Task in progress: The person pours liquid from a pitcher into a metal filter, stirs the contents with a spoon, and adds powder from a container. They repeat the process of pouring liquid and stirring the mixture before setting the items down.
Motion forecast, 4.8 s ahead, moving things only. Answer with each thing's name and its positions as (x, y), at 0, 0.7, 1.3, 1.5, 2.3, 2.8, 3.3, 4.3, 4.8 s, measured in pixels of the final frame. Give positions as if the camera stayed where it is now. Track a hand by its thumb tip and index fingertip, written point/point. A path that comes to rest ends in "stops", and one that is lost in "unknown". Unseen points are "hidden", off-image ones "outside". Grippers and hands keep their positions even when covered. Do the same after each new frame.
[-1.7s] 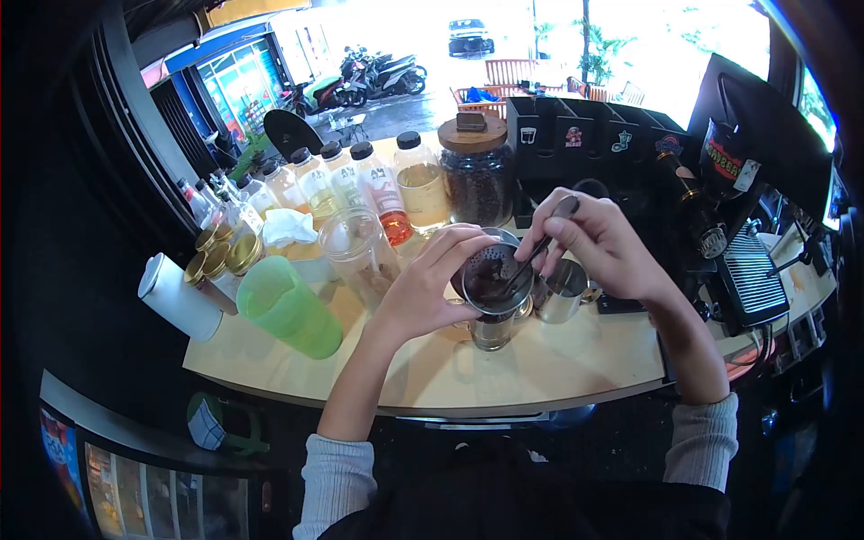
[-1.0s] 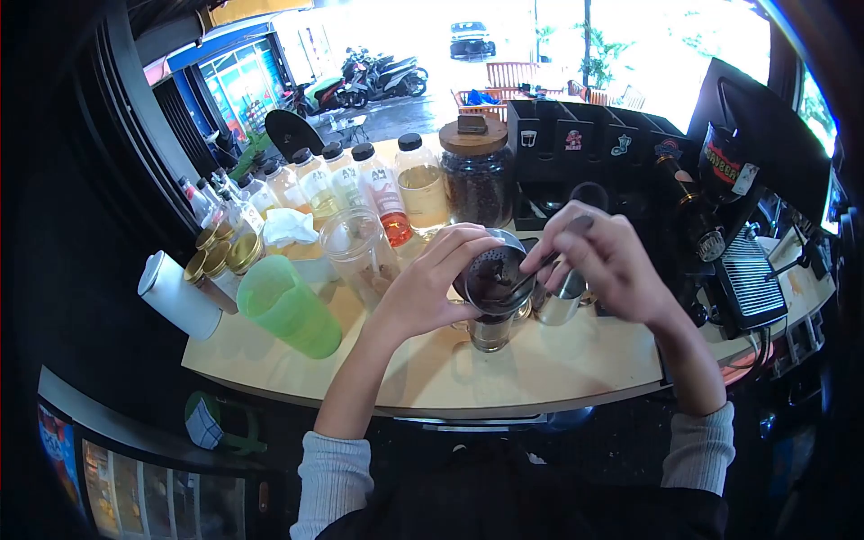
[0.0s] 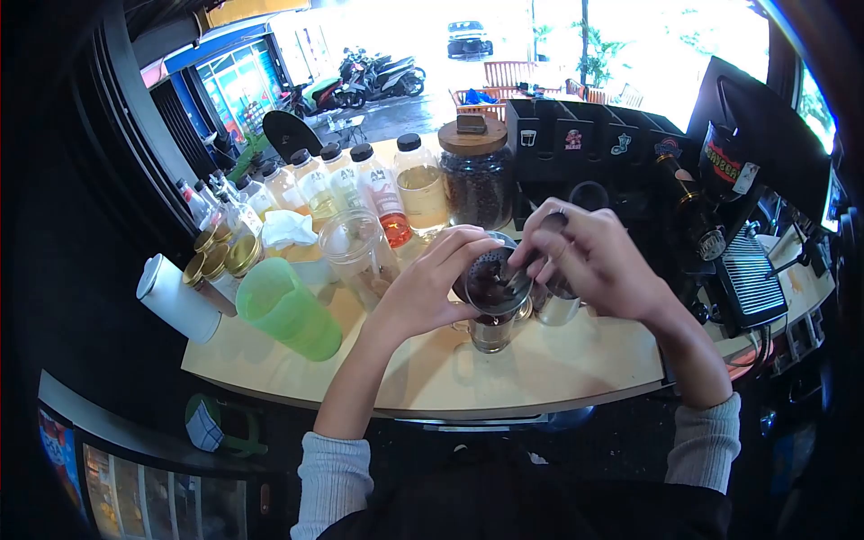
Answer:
right hand: (540, 233)/(533, 241) (527, 247)/(520, 249) (548, 203)/(539, 222) (548, 211)/(534, 228) (569, 227)/(551, 239) (555, 211)/(545, 226) (523, 238)/(518, 239) (540, 221)/(532, 225) (525, 227)/(515, 220)

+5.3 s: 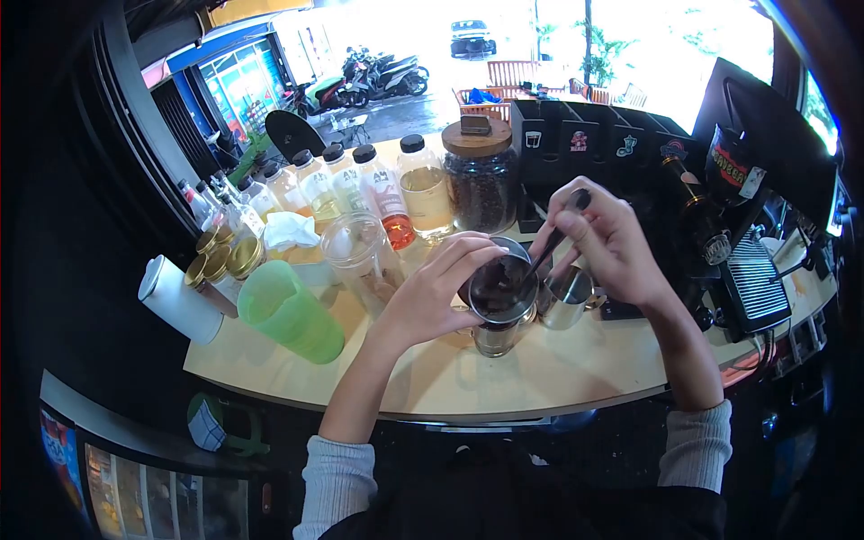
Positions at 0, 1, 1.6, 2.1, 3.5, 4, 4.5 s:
long metal spoon: (547, 248) (555, 254) (555, 266) (540, 257) (554, 245) (556, 239) (555, 221)
right hand: (557, 214)/(550, 219) (578, 220)/(566, 220) (575, 233)/(564, 234) (542, 241)/(532, 237) (583, 206)/(570, 211) (596, 189)/(583, 194) (588, 175)/(575, 179)

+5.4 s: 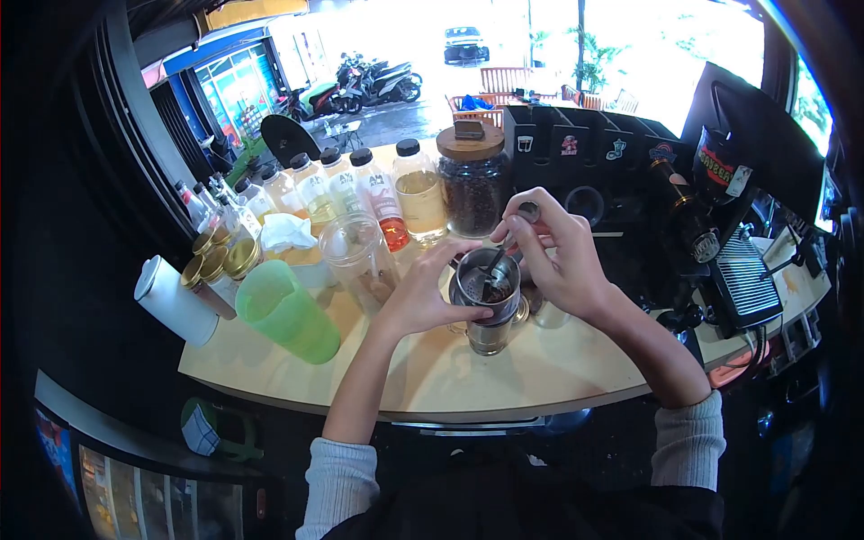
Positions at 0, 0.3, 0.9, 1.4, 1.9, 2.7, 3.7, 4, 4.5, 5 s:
long metal spoon: (505, 244) (505, 245) (489, 254) (460, 239) (445, 234) (442, 238) (444, 241) (440, 239) (434, 240) (432, 240)
small steel pitcher: (549, 308) (549, 308) (549, 308) (558, 295) (565, 285) (539, 239) (534, 248) (535, 250) (548, 259) (556, 247)
left hand: (490, 312)/(481, 242) (493, 322)/(482, 251) (496, 270)/(488, 254) (474, 248)/(472, 248) (463, 244)/(465, 241) (460, 248)/(463, 235) (461, 253)/(465, 239) (457, 250)/(462, 238) (452, 249)/(456, 238) (450, 249)/(454, 238)
right hand: (513, 225)/(507, 213) (513, 222)/(509, 212) (500, 232)/(502, 216) (592, 293)/(590, 285) (591, 279)/(590, 288) (556, 213)/(563, 220) (546, 225)/(564, 223) (547, 226)/(564, 226) (563, 237)/(581, 235) (571, 225)/(589, 222)

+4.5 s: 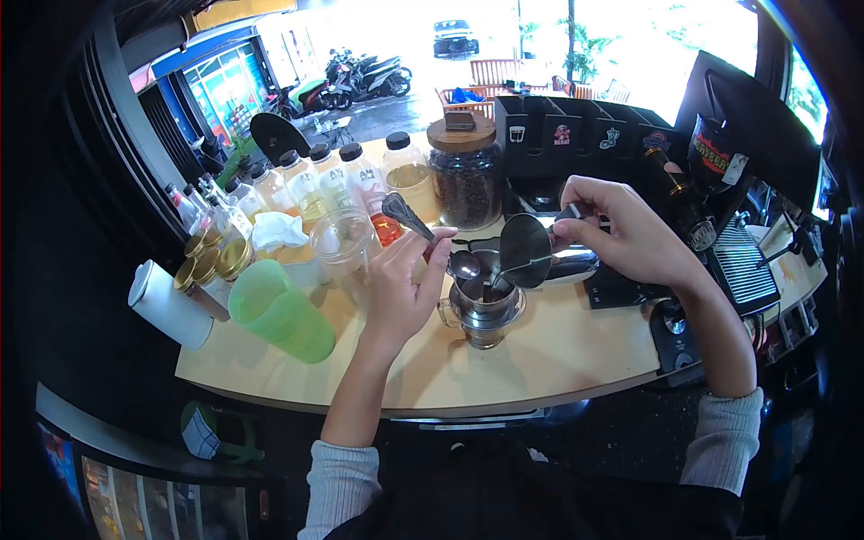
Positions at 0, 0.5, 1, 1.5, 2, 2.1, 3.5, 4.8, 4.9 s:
long metal spoon: (427, 234) (425, 234) (423, 238) (423, 241) (431, 239) (431, 239) (433, 240) (426, 251) (430, 248)
small steel pitcher: (544, 250) (553, 237) (534, 223) (529, 222) (557, 238) (559, 241) (544, 244) (566, 272) (566, 280)
right hand: (559, 227)/(577, 225) (567, 214)/(585, 211) (544, 201)/(561, 198) (538, 204)/(559, 201) (572, 217)/(587, 216) (574, 220)/(588, 219) (560, 228)/(579, 224) (585, 252)/(590, 259) (585, 259)/(588, 267)

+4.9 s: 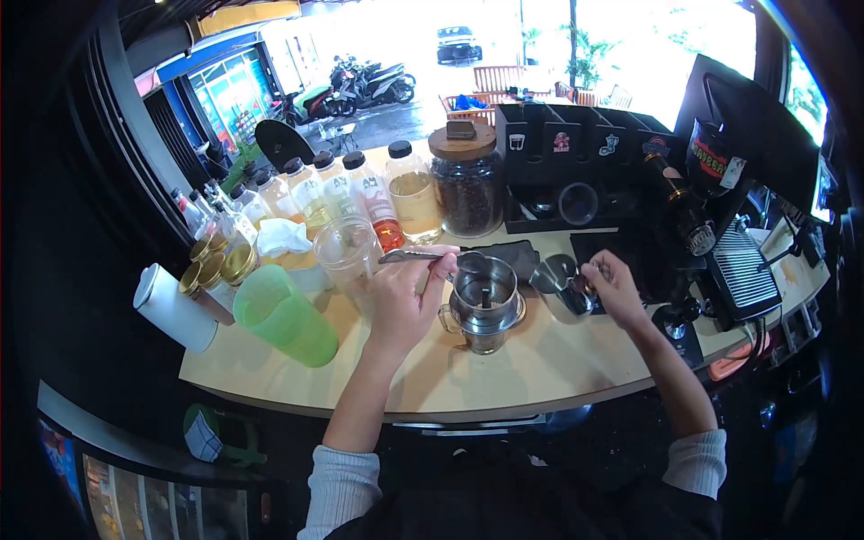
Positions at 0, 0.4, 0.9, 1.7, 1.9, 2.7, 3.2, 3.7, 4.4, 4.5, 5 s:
metal coffee drip filter: (485, 294) (485, 294) (485, 294) (488, 279) (489, 279) (486, 276) (485, 275) (477, 269) (479, 278) (481, 282) (483, 291)
long metal spoon: (429, 255) (449, 255) (525, 254) (546, 264) (538, 264) (526, 271) (542, 277) (556, 258) (550, 267) (549, 267) (537, 265)
small steel pitcher: (564, 286) (549, 288) (547, 295) stops
left hand: (451, 257)/(452, 251) (460, 262)/(460, 254) (501, 277)/(500, 260) (492, 312)/(487, 244) (490, 312)/(490, 242) (482, 307)/(482, 240) (482, 302)/(484, 237) (487, 302)/(474, 231) (489, 311)/(475, 240) (489, 313)/(477, 243) (489, 321)/(483, 251)
right hand: (583, 265)/(587, 273) (577, 275)/(578, 281) (522, 272)/(511, 230) (565, 261)/(547, 265) (563, 246)/(545, 258) (538, 269)/(536, 267) (566, 285)/(561, 283) (585, 265)/(574, 261) (579, 273)/(568, 267) (578, 272)/(567, 267) (567, 267)/(552, 256)

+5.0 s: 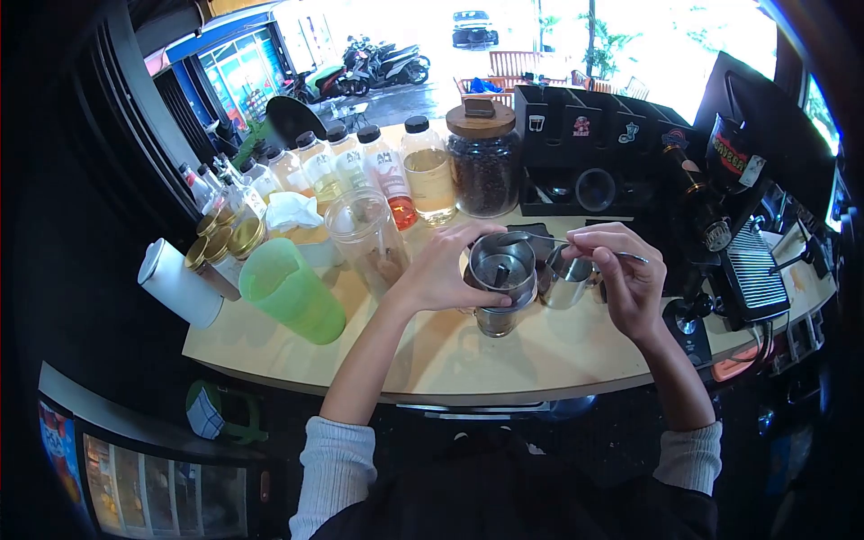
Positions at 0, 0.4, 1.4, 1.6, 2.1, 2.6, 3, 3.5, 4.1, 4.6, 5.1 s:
metal coffee drip filter: (501, 270) (484, 279) stops
long metal spoon: (566, 242) (548, 247) (422, 314) stops
clear plastic jar of brown powder: (367, 240) (367, 240) (367, 246) (376, 258) (388, 292) (388, 298) (392, 291) (394, 282) (391, 271) (378, 264) (376, 263)
white plastic spoon: hidden hidden hidden (395, 270) (393, 285) (391, 296) (404, 306) (413, 291) (445, 254) (554, 250) (553, 252)
left hand: (504, 302)/(501, 230) (475, 299)/(460, 228) (399, 275)/(357, 239) (406, 282)/(358, 241) (414, 308)/(359, 263) (414, 306)/(357, 269) (414, 305)/(361, 262) (412, 299)/(359, 257) (411, 301)/(355, 252) (405, 294)/(354, 252) (405, 294)/(353, 248)
right hand: (590, 249)/(576, 237) (565, 260)/(549, 242) (432, 341)/(417, 327) (386, 326)/(370, 310) (398, 325)/(398, 316) (406, 327)/(404, 322) (416, 312)/(408, 307) (429, 291)/(419, 291) (468, 263)/(457, 263) (579, 268)/(570, 261) (578, 274)/(570, 267)

